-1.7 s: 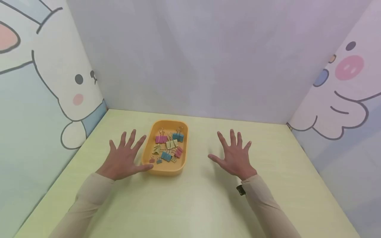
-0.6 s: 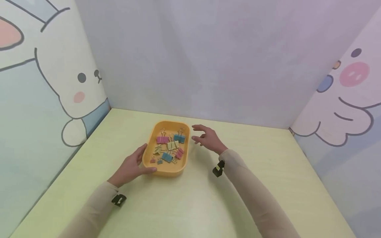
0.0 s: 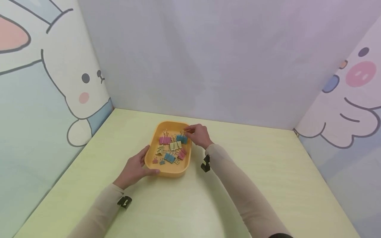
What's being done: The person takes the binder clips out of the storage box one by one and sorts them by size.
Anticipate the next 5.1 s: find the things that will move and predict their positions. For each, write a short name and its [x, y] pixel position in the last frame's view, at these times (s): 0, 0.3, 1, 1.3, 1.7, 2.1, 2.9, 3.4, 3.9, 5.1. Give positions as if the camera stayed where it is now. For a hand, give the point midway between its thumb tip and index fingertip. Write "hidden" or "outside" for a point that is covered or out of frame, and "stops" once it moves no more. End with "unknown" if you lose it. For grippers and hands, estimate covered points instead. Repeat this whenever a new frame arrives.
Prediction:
large blue binder clip: [182, 139] [181, 139] [182, 134] [190, 128] [204, 132] [208, 139] stops
right hand: [183, 133] [181, 133] [183, 125] [192, 118] [207, 122] [211, 130] [210, 130] [206, 124] [184, 128] [174, 136]

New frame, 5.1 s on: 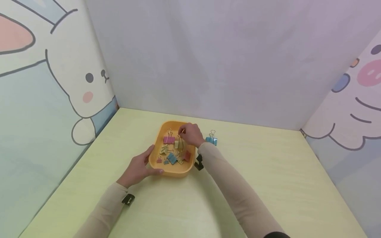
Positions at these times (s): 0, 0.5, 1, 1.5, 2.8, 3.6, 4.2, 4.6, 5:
large yellow binder clip: [180, 144] [185, 137] [210, 130] [225, 138] [222, 143] stops
right hand: [179, 136] [186, 125] [210, 119] [227, 127] [225, 133] [222, 124] [201, 116] [180, 116] [168, 127]

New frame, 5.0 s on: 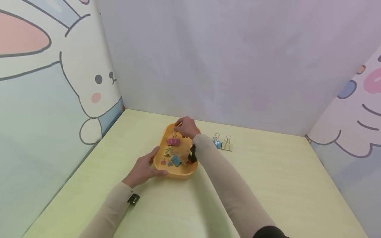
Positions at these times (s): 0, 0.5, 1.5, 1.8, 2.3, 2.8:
large pink binder clip: [174, 142] [174, 141] [180, 139] [182, 135] [199, 134] [227, 136]
right hand: [173, 128] [174, 133] [179, 129] [182, 124] [199, 122] [229, 126]

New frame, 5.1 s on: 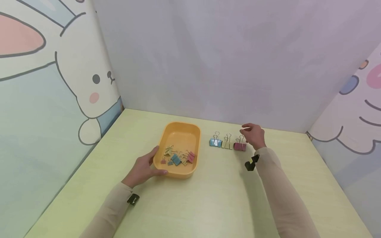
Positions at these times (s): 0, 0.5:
right hand: [243, 129] [221, 123]

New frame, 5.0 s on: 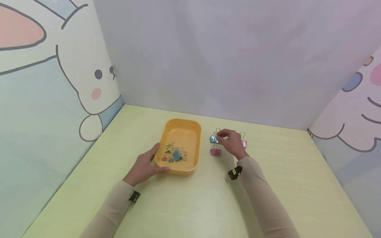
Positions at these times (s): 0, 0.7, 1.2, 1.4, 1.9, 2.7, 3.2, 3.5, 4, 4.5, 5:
medium blue binder clip: [177, 155] [177, 155] [177, 155] [178, 155] [181, 154] [188, 151] [196, 149] [201, 148] [212, 147] [225, 151] [227, 154]
right hand: [216, 137] [184, 146] [181, 150] [181, 150] [181, 147] [187, 142] [196, 140] [201, 139] [212, 140] [226, 143] [228, 146]

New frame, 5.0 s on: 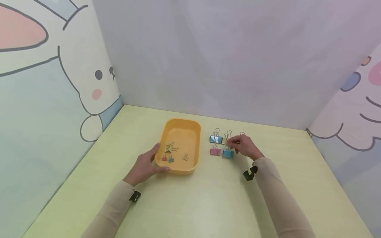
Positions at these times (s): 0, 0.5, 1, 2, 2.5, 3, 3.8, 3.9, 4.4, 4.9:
right hand: [229, 146] [228, 146] [229, 145] [219, 133] [202, 127] [181, 125] [171, 139] [172, 141] stops

